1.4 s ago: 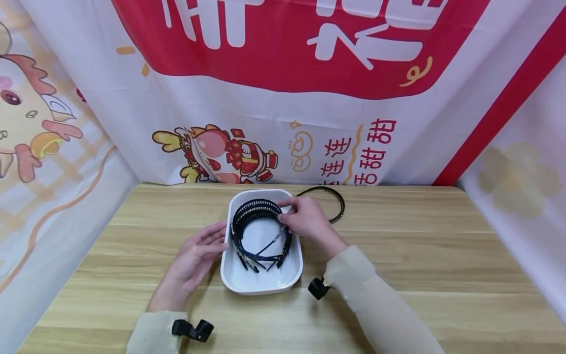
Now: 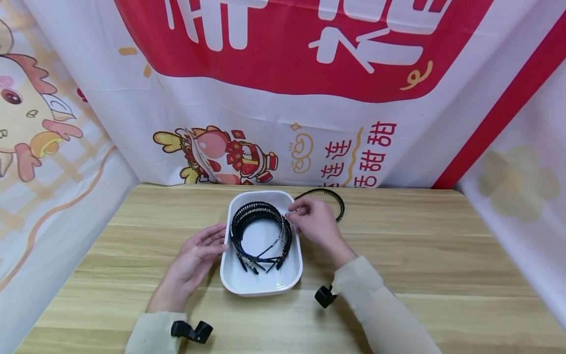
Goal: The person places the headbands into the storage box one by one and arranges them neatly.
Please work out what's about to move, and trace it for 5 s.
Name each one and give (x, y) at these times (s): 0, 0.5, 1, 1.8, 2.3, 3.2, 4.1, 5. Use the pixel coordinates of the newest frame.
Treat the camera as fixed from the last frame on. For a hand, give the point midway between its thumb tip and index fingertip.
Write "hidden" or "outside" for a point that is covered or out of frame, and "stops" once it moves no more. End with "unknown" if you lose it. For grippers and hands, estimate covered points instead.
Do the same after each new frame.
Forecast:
black toothed headband: (320, 205) (320, 205) (320, 205) (319, 205) (319, 204) (320, 193) (267, 216) (261, 224)
right hand: (284, 213) (304, 211) (316, 219) (322, 219) (327, 217) (337, 199) (281, 197) (269, 203)

